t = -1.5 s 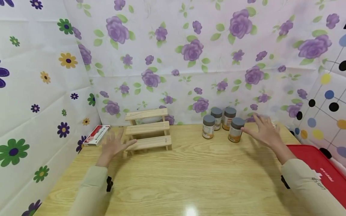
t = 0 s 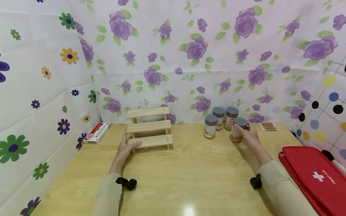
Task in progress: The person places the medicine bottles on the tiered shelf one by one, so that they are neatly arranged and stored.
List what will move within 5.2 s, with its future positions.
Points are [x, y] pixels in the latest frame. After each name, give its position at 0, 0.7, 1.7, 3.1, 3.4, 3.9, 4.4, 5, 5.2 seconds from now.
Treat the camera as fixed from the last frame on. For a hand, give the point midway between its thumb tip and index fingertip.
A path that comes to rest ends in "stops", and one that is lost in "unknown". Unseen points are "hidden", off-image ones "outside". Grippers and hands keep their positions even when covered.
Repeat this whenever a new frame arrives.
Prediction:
gray-capped medicine bottle: [238, 130] [239, 130] [234, 117] [177, 96] [160, 99] [146, 102] [139, 105] stops
right hand: [237, 121] [236, 120] [233, 107] [175, 87] [156, 89] [142, 92] [136, 96] [138, 96] [138, 94]

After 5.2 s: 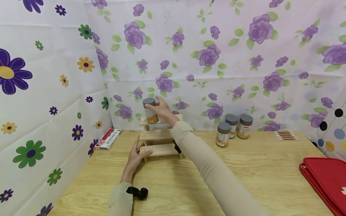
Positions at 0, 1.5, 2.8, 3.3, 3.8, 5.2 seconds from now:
right hand: [150, 100] [202, 106] [225, 121] [222, 125] [222, 126] [215, 122]

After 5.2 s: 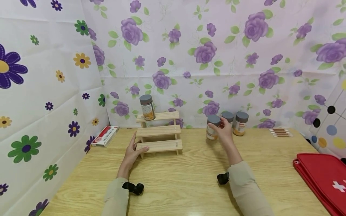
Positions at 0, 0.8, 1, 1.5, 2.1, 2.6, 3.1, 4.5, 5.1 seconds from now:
gray-capped medicine bottle: [213, 127] [184, 105] [177, 102] [170, 103] [165, 106] stops
right hand: [212, 119] [182, 96] [174, 94] [167, 94] [163, 97] [163, 97] [166, 98] [220, 107] [241, 107]

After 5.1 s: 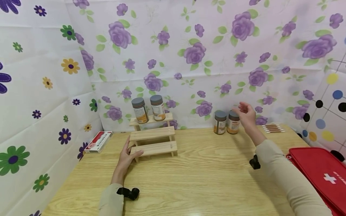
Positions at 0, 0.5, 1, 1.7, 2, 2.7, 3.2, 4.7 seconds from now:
gray-capped medicine bottle: [234, 122] [234, 122] [233, 122] [237, 118] [239, 114] [227, 99] [195, 104] [149, 121]
right hand: [233, 105] [235, 109] [232, 113] [236, 110] [238, 105] [225, 90] [193, 96] [147, 112]

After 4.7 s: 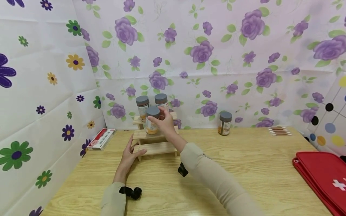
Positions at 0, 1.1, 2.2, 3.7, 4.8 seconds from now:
gray-capped medicine bottle: [153, 120] [146, 123] stops
right hand: [152, 111] [144, 115] [146, 113] [211, 106] [226, 113]

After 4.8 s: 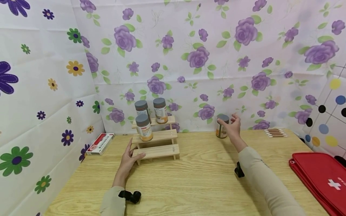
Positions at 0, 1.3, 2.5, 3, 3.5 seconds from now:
gray-capped medicine bottle: [222, 126] [218, 125] [184, 116] [167, 121] [163, 124]
right hand: [223, 116] [216, 115] [182, 107] [165, 111] [161, 115]

